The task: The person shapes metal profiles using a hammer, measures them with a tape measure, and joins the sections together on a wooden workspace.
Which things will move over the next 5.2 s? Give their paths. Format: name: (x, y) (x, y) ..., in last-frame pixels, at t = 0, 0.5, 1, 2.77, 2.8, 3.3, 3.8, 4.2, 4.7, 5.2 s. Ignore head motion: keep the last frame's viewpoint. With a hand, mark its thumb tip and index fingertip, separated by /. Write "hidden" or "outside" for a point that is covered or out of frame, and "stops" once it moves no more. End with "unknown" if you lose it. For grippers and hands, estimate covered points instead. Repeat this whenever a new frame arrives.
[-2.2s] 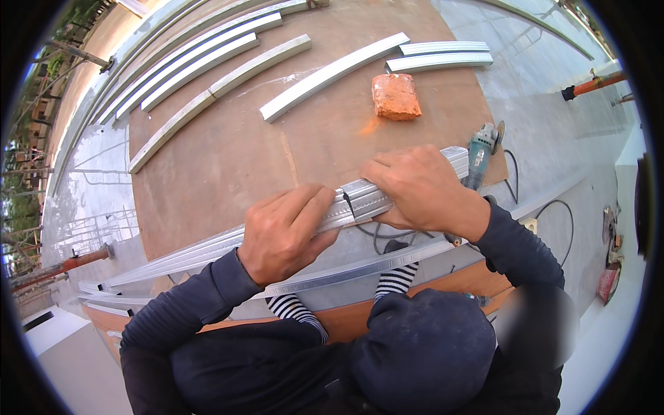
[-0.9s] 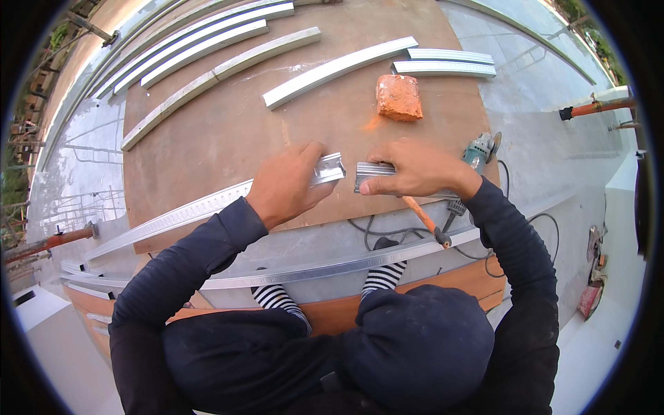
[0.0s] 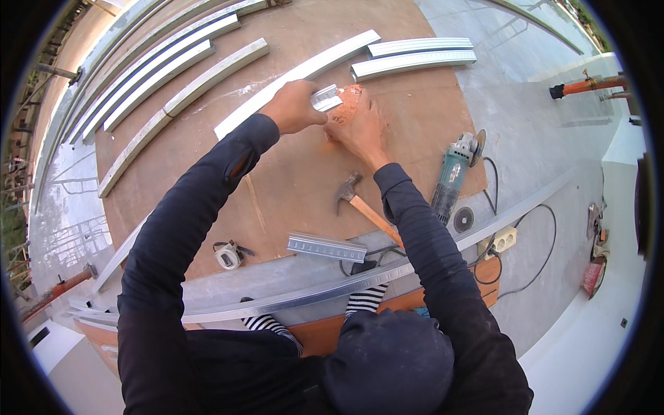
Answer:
long silver metal profile: (135, 237) (157, 220) (173, 229) (177, 226) (177, 228) (177, 226) (172, 220) (171, 222) (167, 219) (175, 216)
broken orange brick: (351, 108) (294, 149) stops
claw hammer with orange handle: (367, 212) (373, 215) (366, 184) (317, 180) (319, 177) (327, 182) (346, 171) (330, 157) (350, 164) (335, 170)
left hand: (321, 118)/(312, 97) (252, 173)/(240, 158) (245, 199)/(227, 187) (249, 198)/(233, 190) (249, 198)/(232, 190) (252, 195)/(231, 187) (249, 181)/(230, 185) (251, 182)/(228, 189) (244, 172)/(232, 175) (244, 164)/(237, 176)
right hand: (323, 126)/(361, 91) (366, 222)/(377, 206) (361, 191)/(370, 198) (320, 188)/(332, 190) (321, 187)/(332, 188) (329, 183)/(339, 182) (344, 177)/(358, 188) (326, 166)/(346, 177) (341, 170)/(357, 181) (328, 173)/(338, 173)

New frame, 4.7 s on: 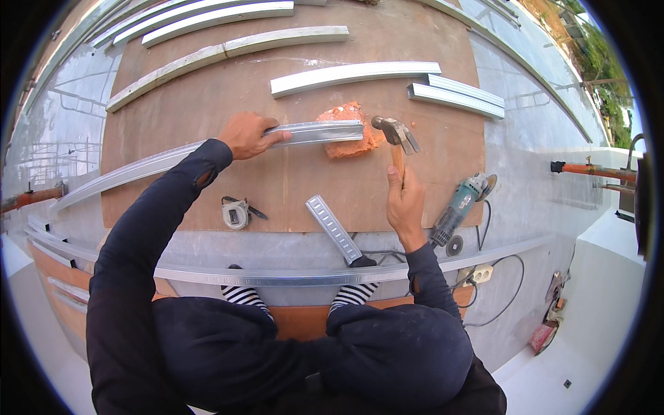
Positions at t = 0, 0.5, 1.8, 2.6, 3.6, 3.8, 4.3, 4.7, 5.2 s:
long silver metal profile: (185, 154) (192, 154) (191, 154) (174, 154) (177, 149) (192, 141) (201, 154) (193, 171) (195, 175)
short silver metal profile: (334, 229) (334, 229) (334, 229) (334, 229) (328, 221) (348, 211) (415, 194) (432, 184) (435, 184)
claw hammer with orange handle: (399, 164) (382, 165) (388, 162) (414, 182) (408, 202) stops
left hand: (290, 135)/(269, 135) (291, 129)/(271, 139) (296, 128)/(272, 137) (287, 126)/(269, 129) (291, 133)/(284, 108) (293, 138)/(291, 106) (294, 149)/(295, 125) (305, 172)/(295, 146) (312, 176)/(306, 143)
right hand: (388, 167)/(394, 181) (371, 165)/(378, 169) (381, 165)/(385, 165) (407, 183)/(413, 189) (318, 224)/(331, 209) (346, 204)/(346, 203) (424, 183)/(411, 178) (436, 182)/(430, 168) (445, 179)/(434, 171)

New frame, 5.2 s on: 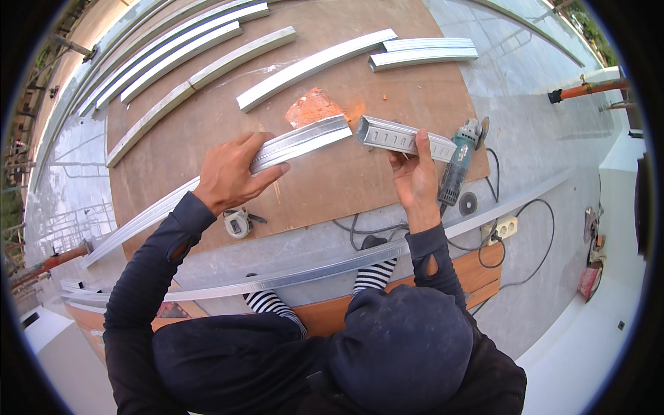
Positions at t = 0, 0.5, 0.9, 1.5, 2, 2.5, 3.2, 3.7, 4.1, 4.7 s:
long silver metal profile: (182, 195) (183, 206) (177, 207) (186, 214) (202, 217) (200, 219) (192, 207) (188, 216) (202, 220) (220, 229)
short silver metal profile: (406, 139) (404, 139) (416, 142) (433, 155) (468, 149) (461, 133) (459, 132) (504, 148) (526, 172) (524, 181)
left hand: (283, 168)/(273, 140) (291, 181)/(278, 153) (288, 179)/(273, 146) (317, 194)/(343, 144) (333, 204)/(368, 153) (339, 204)/(365, 152) (356, 177)/(341, 133) (404, 181)/(375, 146) (414, 197)/(388, 159) (411, 215)/(413, 168)
right hand: (423, 133)/(412, 130) (429, 122)/(406, 134) (435, 137)/(409, 131) (460, 153)/(430, 131) (500, 139)/(475, 121) (489, 113)/(465, 105) (486, 117)/(453, 112) (534, 142)/(509, 108) (554, 176)/(547, 138) (546, 175)/(541, 149)

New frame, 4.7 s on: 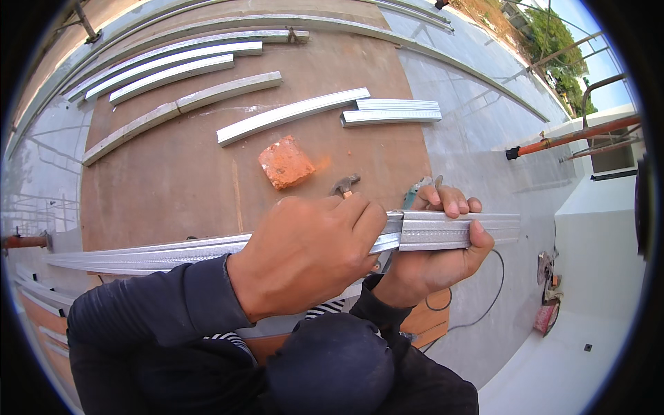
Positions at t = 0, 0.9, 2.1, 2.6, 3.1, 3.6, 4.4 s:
long silver metal profile: (202, 250) (126, 262) (243, 277) (136, 258) (154, 257) (115, 251) (149, 227)
short silver metal profile: (459, 230) (460, 236) (453, 227) (448, 223) (450, 209) (421, 198) (398, 171)
left hand: (362, 256)/(366, 218) (371, 274)/(338, 248) (379, 231)/(339, 251) (379, 206)/(332, 241) (373, 204)/(322, 242) (345, 175)/(319, 204) (280, 217)/(262, 195)
right hand: (479, 225)/(478, 205) (503, 245)/(487, 214) (499, 234)/(482, 199) (494, 230)/(472, 201) (503, 219)/(471, 191) (465, 197)/(427, 169) (416, 155)/(397, 158)

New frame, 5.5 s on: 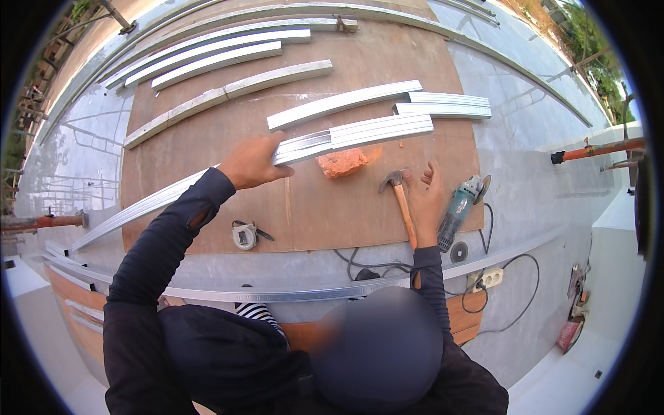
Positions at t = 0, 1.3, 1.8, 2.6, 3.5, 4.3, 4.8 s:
long silver metal profile: (189, 185) (190, 185) (193, 192) (207, 180) (202, 184) (224, 177) (223, 187)
short silver metal profile: (381, 130) (367, 134) (366, 144) (394, 143) (381, 147) (369, 148) (369, 153)
claw hammer with orange handle: (405, 212) (428, 169) (427, 173) (463, 179) (473, 176) (415, 203) (413, 215)
left hand: (289, 172)/(282, 152) (276, 162)/(272, 149) (284, 170)/(276, 154) (300, 165)/(296, 148) (303, 166)/(298, 152) (330, 167)/(323, 147) (324, 174)/(327, 140)
right hand: (407, 175)/(427, 166) (436, 171)/(435, 154) (433, 174)/(432, 154) (461, 182)/(464, 161) (463, 181)/(463, 161) (409, 208)/(423, 194) (391, 138)/(403, 131)

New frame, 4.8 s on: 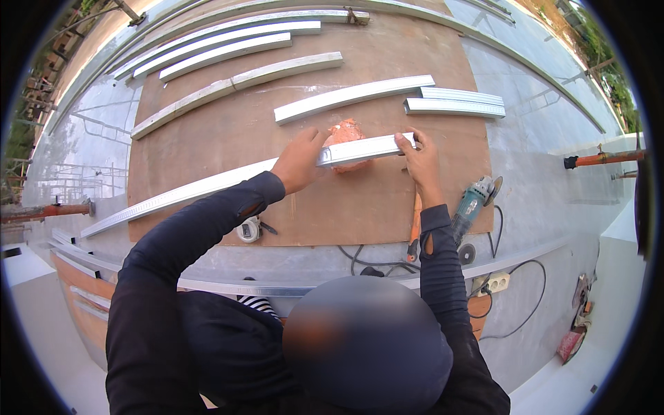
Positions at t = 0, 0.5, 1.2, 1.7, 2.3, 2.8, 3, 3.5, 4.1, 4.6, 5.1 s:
long silver metal profile: (223, 181) (211, 187) (203, 185) (172, 194) stops
short silver metal profile: (371, 148) (373, 155) (371, 144) (335, 156) stops
tape measure with green blade: (248, 229) (248, 229) (248, 229) (245, 218) (263, 212) (253, 210) (245, 188) (278, 178) (235, 161) (222, 159) (233, 175)
left hand: (326, 168)/(330, 134) (286, 181)/(271, 173) (263, 190)/(254, 167) (265, 215)/(253, 206) (216, 207)/(216, 214) (105, 231)/(113, 229) (157, 204)/(169, 200) (105, 219)/(108, 218) (109, 216)/(109, 213) (106, 219)/(104, 231) (178, 206)/(172, 191)
right hand: (396, 134)/(409, 127) (402, 123)/(398, 135) (409, 117)/(416, 128) (321, 194)/(322, 171) (309, 203)/(287, 190) (345, 184)/(324, 180) (303, 178)/(281, 174) (360, 152)/(336, 145) (266, 167)/(247, 161) (237, 169)/(224, 167) (251, 181)/(241, 178)

